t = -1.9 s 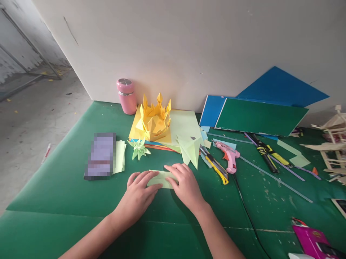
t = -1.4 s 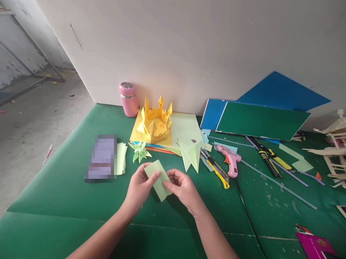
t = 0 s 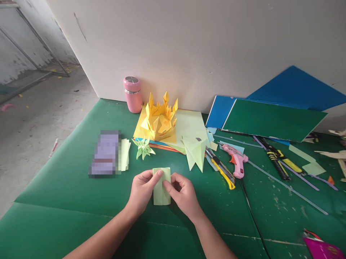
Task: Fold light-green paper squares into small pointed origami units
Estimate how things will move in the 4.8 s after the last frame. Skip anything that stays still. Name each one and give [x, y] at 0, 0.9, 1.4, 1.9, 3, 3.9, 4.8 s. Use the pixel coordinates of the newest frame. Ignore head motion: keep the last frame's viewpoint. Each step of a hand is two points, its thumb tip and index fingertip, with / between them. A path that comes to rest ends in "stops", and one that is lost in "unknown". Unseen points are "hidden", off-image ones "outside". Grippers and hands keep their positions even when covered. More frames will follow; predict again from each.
light-green folded rectangular paper: [162, 186] [164, 194] [162, 191] [161, 196] [167, 177] [164, 177] [166, 173]
left hand: [164, 171]/[163, 178] [172, 179]/[168, 185] [165, 174]/[159, 183] [169, 179]/[167, 184] [160, 169]/[153, 171] [165, 173]/[159, 179] [166, 177]/[166, 174]
right hand: [164, 182]/[174, 191] [171, 174]/[171, 182] [166, 179]/[175, 190] [164, 181]/[172, 195] [172, 173]/[174, 173] [176, 171]/[172, 169] [170, 175]/[175, 162]

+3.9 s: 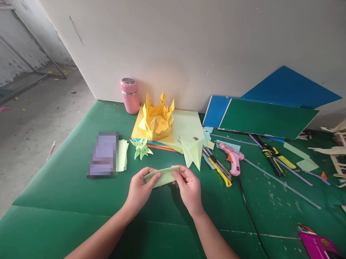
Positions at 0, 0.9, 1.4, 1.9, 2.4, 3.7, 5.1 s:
left hand: [162, 173]/[157, 179] [164, 177]/[164, 173] [161, 176]/[164, 171] [162, 176]/[159, 165] [160, 174]/[161, 171] [167, 181]/[166, 185] [162, 184]/[159, 189]
right hand: [173, 170]/[170, 169] [168, 174]/[173, 162] [171, 174]/[175, 161] [173, 172]/[170, 175] [178, 172]/[173, 171] [166, 178]/[168, 182] [194, 163]/[194, 167]

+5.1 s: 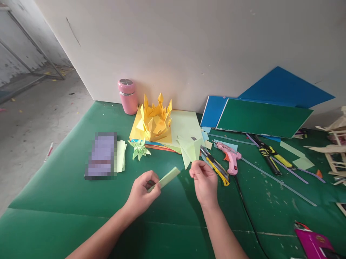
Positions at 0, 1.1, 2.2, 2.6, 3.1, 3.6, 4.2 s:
light-green folded rectangular paper: [164, 181] [167, 183] [160, 188] [158, 185] [159, 177] [159, 179] [160, 182]
left hand: [161, 184]/[157, 189] [169, 183]/[161, 187] [166, 177]/[164, 175] [162, 174]/[160, 170] [166, 178]/[160, 174] [163, 179]/[161, 179] [164, 179]/[162, 179]
right hand: [192, 163]/[191, 167] [170, 176]/[169, 174] [169, 176]/[160, 178] [165, 184]/[157, 184] [164, 180]/[164, 184] [163, 180]/[169, 178] [166, 177]/[166, 182]

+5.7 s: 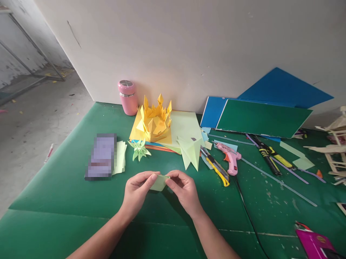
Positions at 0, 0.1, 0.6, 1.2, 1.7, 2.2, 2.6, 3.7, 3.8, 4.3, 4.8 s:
light-green folded rectangular paper: [159, 183] [159, 183] [159, 184] [159, 185] [157, 182] [155, 180] [155, 181] [175, 173] [175, 173] [172, 174] [174, 182]
left hand: [157, 175]/[159, 175] [157, 176]/[160, 176] [158, 177]/[160, 178] [156, 176]/[158, 177] [153, 172]/[155, 173] [151, 170]/[152, 170] [153, 172]/[154, 172] [168, 180]/[165, 186] [167, 180]/[163, 185] [166, 182]/[160, 187] [164, 176]/[163, 181]
right hand: [166, 179]/[165, 181] [166, 179]/[167, 181] [169, 177]/[170, 185] [170, 175]/[170, 186] [161, 180]/[166, 191] [157, 183]/[161, 191] [155, 188]/[159, 201] [167, 181]/[161, 187] [166, 179]/[161, 186] [166, 182]/[165, 175] [167, 181]/[166, 177]

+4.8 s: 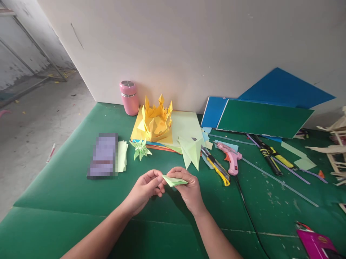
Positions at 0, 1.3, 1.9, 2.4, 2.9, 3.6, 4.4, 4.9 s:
light-green folded rectangular paper: [175, 181] [168, 193] [173, 171] [167, 172] [164, 174] stops
left hand: [165, 175]/[163, 180] [162, 181]/[157, 186] [160, 174]/[158, 173] [156, 176]/[161, 178] [153, 179]/[161, 181] [160, 178]/[161, 184] [157, 176]/[159, 181] [155, 177]/[159, 182]
right hand: [168, 180]/[167, 176] [167, 188]/[158, 187] [171, 175]/[175, 159] [172, 175]/[176, 169] [173, 177]/[166, 182] [169, 179]/[166, 183] [170, 176]/[168, 181] [170, 179]/[164, 180]

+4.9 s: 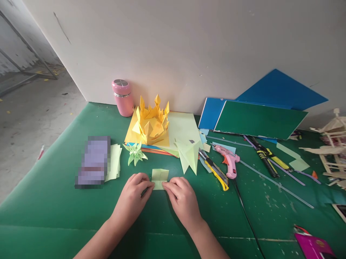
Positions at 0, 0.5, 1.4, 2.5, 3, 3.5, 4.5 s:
light-green folded rectangular paper: [159, 179] [159, 179] [160, 181] [160, 181] [162, 185] [164, 186] [160, 194]
left hand: [151, 183]/[155, 188] [152, 185]/[154, 192] [151, 199]/[165, 194] [145, 197]/[160, 191] [147, 195]/[157, 198] [163, 201]/[161, 195] [148, 199]/[159, 196]
right hand: [167, 185]/[161, 187] [166, 186]/[160, 188] [165, 190]/[162, 193] [169, 191]/[161, 187] [180, 181]/[172, 171] [176, 185]/[162, 171] [169, 197]/[164, 204]

